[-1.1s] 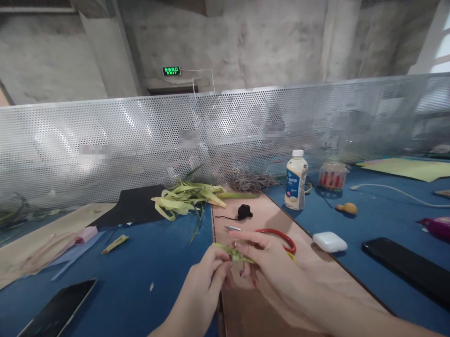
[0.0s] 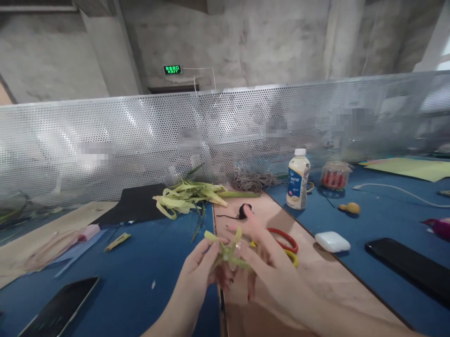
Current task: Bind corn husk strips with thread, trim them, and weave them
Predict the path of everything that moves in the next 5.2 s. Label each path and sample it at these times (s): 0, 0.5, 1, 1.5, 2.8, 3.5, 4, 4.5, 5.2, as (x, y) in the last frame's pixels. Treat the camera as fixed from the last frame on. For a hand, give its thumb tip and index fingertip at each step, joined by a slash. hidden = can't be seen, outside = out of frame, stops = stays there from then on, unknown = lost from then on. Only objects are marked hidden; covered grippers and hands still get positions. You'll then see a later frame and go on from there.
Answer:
small green corn husk strip bundle: (229, 254) (225, 257) (229, 263) (228, 262) (224, 268) (236, 264) (239, 266) (241, 266) (224, 255)
left hand: (223, 243)/(226, 240) (224, 246)/(228, 248) (233, 257)/(234, 266) (236, 261)/(239, 272) (220, 249)/(223, 270) (236, 259)/(234, 271) (236, 259)/(230, 275) (236, 263)/(235, 276) (224, 246)/(226, 258)
right hand: (239, 244)/(242, 215) (227, 268)/(229, 291) (236, 249)/(243, 261) (240, 243)/(245, 257) (231, 259)/(242, 285) (241, 246)/(238, 260) (245, 242)/(240, 258) (245, 242)/(241, 258) (237, 249)/(246, 265)

